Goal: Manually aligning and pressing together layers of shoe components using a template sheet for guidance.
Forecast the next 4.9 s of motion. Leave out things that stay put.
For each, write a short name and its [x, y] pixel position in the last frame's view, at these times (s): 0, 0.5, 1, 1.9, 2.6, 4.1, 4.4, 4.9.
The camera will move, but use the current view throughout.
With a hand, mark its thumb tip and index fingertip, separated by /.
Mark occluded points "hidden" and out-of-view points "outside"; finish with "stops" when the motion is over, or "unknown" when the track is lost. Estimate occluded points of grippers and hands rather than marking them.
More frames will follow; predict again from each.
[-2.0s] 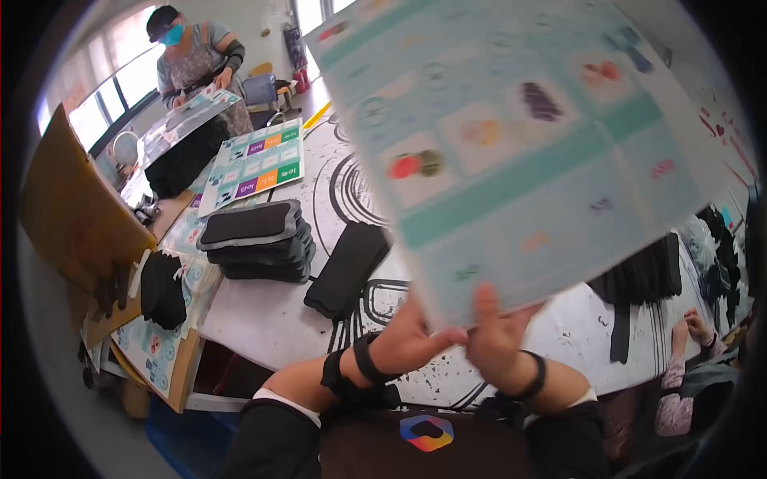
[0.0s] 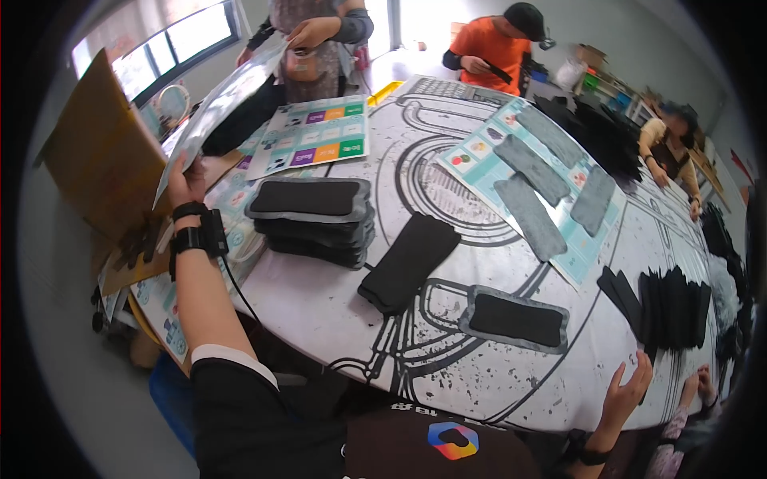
teal printed template sheet: [218, 110] [237, 88] stops
teal printed template sheet: [537, 186] [537, 186] [541, 188] [678, 196] [663, 234] stops
left hand: [173, 155]/[178, 148] [194, 219]/[198, 159] [483, 307]/[486, 272] [481, 311]/[484, 276] [477, 310]/[481, 278] [464, 291]/[465, 264] stops
right hand: [627, 367]/[640, 352] [605, 323]/[617, 304] [585, 239]/[590, 240] [693, 284]/[700, 272] [617, 267]/[612, 257] [584, 306]/[580, 301] stops

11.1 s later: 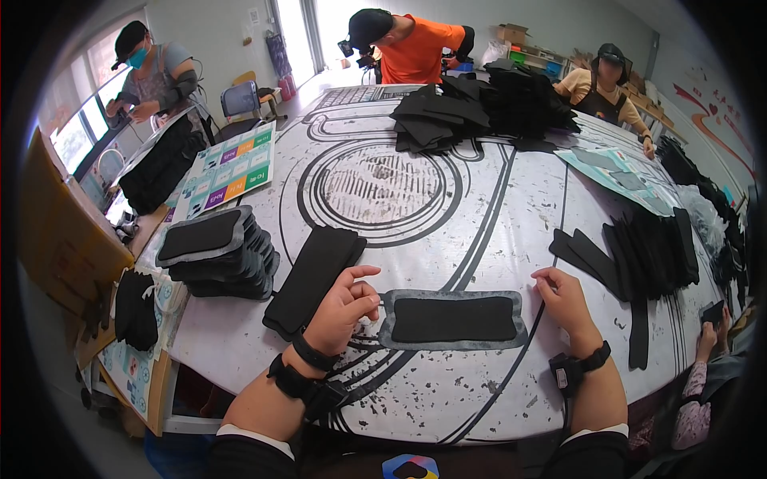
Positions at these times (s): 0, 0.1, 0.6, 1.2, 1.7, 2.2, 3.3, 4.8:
black pad with gray border: [453, 320] [453, 320] [453, 320] [453, 320] [454, 319] [456, 320] [450, 320] [466, 302]
left hand: [374, 300]/[376, 274] [374, 300]/[376, 274] [366, 301]/[370, 274] [365, 301]/[371, 275] [365, 310]/[377, 279] [361, 320]/[379, 280] [414, 344]/[428, 322] [397, 312]/[416, 304]
right hand: [541, 281]/[536, 278] [540, 281]/[535, 278] [570, 276]/[563, 297] [518, 301]/[513, 292] [516, 306]/[511, 297] [520, 302]/[516, 295] [477, 354]/[463, 321] [524, 306]/[524, 292]

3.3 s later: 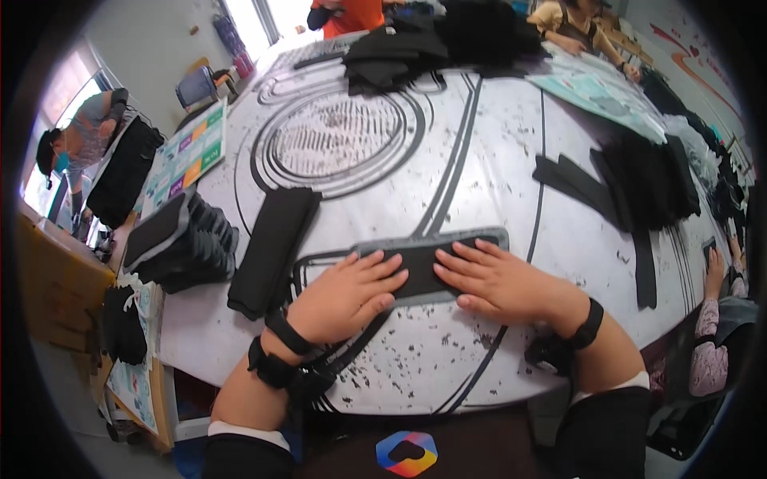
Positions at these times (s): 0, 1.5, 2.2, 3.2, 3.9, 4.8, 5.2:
black pad with gray border: [427, 268] [438, 245] [410, 268] [410, 267] [426, 264] [429, 259] [429, 238]
left hand: [388, 302]/[402, 274] [359, 268]/[376, 256] [377, 281]/[394, 268] [371, 284]/[388, 271] [372, 268]/[367, 237] [357, 238]/[352, 231] [355, 244]/[349, 207]
right hand: [463, 303]/[442, 268] [509, 243]/[506, 227] [445, 288]/[418, 253] [476, 264]/[463, 216] [483, 266]/[485, 212] [486, 261]/[489, 204] [505, 231]/[508, 216]

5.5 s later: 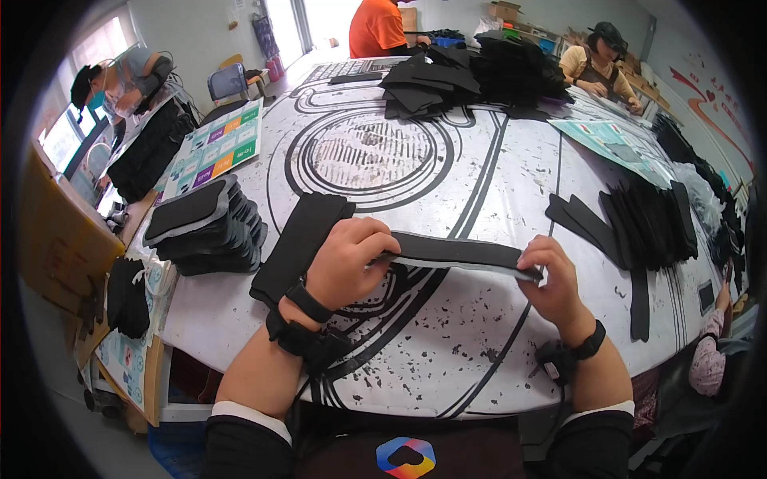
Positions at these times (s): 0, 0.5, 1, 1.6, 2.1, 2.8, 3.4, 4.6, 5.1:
black pad with gray border: [458, 253] [450, 287] [451, 285] [373, 204] [162, 169] [183, 194] [184, 209] stops
left hand: [384, 262]/[395, 250] [409, 294]/[422, 286] [402, 291]/[416, 283] [310, 220]/[309, 208] [132, 198]/[131, 190] [151, 220]/[154, 210] [162, 228]/[156, 205] unknown
right hand: [520, 275]/[524, 265] [500, 303]/[504, 300] [503, 303]/[505, 297] [516, 280]/[517, 272] [518, 269]/[516, 266] stops

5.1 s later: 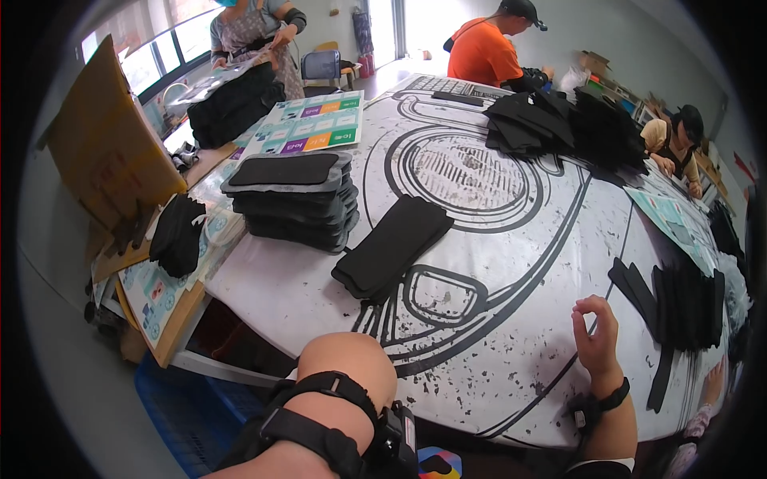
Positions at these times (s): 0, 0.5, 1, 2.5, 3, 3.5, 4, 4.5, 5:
teal printed template sheet: [222, 81] [222, 81] [222, 81] [588, 230] [581, 229] stops
right hand: [580, 313]/[581, 307] [577, 313]/[578, 305] [611, 223]/[577, 235] [632, 299]/[624, 314] outside unknown

